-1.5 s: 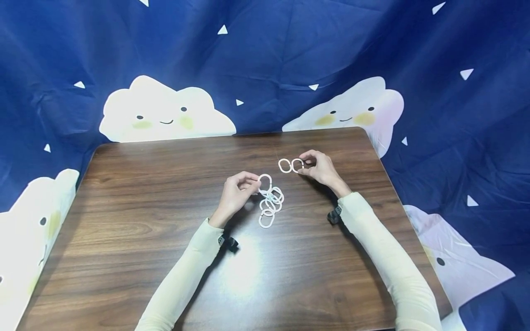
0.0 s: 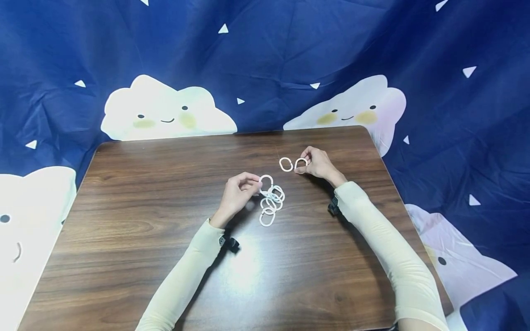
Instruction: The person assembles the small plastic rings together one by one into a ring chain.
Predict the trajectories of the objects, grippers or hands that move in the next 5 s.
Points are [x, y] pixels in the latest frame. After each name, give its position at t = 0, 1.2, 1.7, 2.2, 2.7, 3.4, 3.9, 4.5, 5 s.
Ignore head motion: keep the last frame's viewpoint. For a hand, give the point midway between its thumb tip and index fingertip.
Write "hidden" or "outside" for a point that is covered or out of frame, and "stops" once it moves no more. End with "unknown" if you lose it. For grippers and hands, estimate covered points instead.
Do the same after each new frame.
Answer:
white plastic ring: [301, 165] [301, 171] [300, 176] [293, 178] [287, 178] [282, 179] [279, 181] stops
right hand: [305, 165] [312, 166] [312, 171] [306, 173] [299, 173] [293, 175] [290, 177] stops

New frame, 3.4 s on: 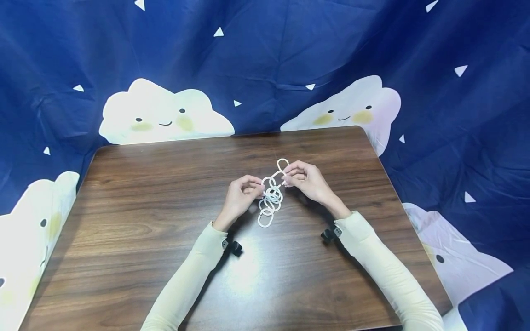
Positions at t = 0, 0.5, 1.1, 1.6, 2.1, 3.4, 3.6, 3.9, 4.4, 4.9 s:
left hand: [270, 186] [270, 187] [269, 187] [270, 186] [271, 186] [264, 177] [264, 173] [269, 172] [271, 176] [269, 178]
right hand: [290, 176] [287, 177] [284, 178] [285, 179] [283, 179] [282, 169] [281, 169] [281, 170] [278, 172] [283, 170]

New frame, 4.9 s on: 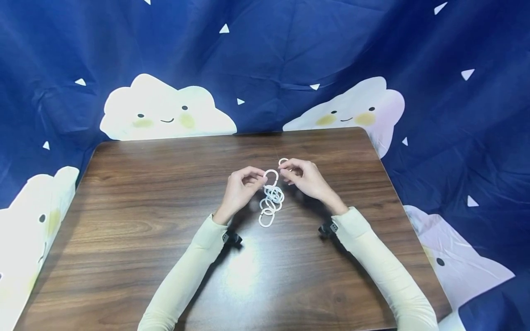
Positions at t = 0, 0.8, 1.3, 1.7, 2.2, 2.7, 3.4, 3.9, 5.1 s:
right hand: [286, 170] [295, 161] [293, 160] [290, 162] [288, 164] [290, 163] [299, 161] [299, 160] [293, 166]

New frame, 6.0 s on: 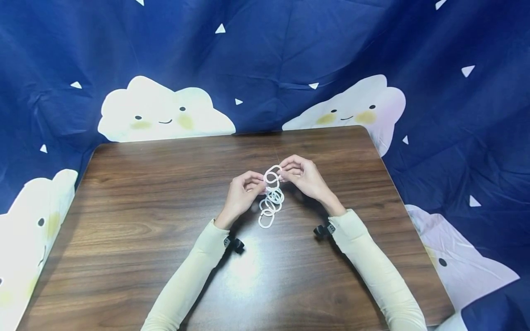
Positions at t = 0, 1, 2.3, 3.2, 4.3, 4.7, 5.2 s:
white plastic ring chain: [271, 199] [273, 198] [279, 198] [283, 196] [296, 195] [296, 192] [297, 188]
white plastic ring: [272, 180] [273, 183] [288, 180] [298, 178] [327, 174] [336, 172] [341, 170]
white plastic ring: [274, 174] [281, 172] [292, 169] [306, 167] [338, 167] [347, 164] [356, 163]
left hand: [272, 182] [274, 182] [269, 213] [265, 215] [249, 197] [245, 191] [235, 187]
right hand: [286, 171] [291, 167] [303, 166] [317, 164] [349, 163] [357, 159] [366, 157]

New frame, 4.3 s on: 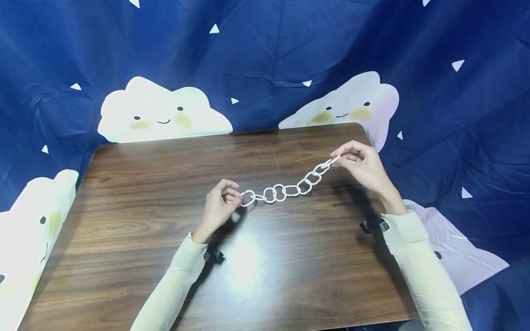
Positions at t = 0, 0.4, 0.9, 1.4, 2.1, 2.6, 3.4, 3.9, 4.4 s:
white plastic ring chain: [291, 190] [291, 188] [292, 184] [290, 176] [286, 173] [286, 177] [279, 179] stops
white plastic ring: [321, 169] [329, 167] [334, 165] [337, 162] [336, 167] [334, 174] [322, 175] stops
white plastic ring: [332, 162] [340, 159] [349, 158] [354, 155] [354, 164] [350, 172] [338, 173] [334, 174] [332, 174]
left hand: [246, 193] [241, 188] [232, 184] [225, 182] [218, 174] [219, 174] [220, 175] stops
right hand: [342, 158] [350, 154] [359, 152] [366, 150] [365, 158] [361, 167] [348, 168] [342, 167] [341, 167]

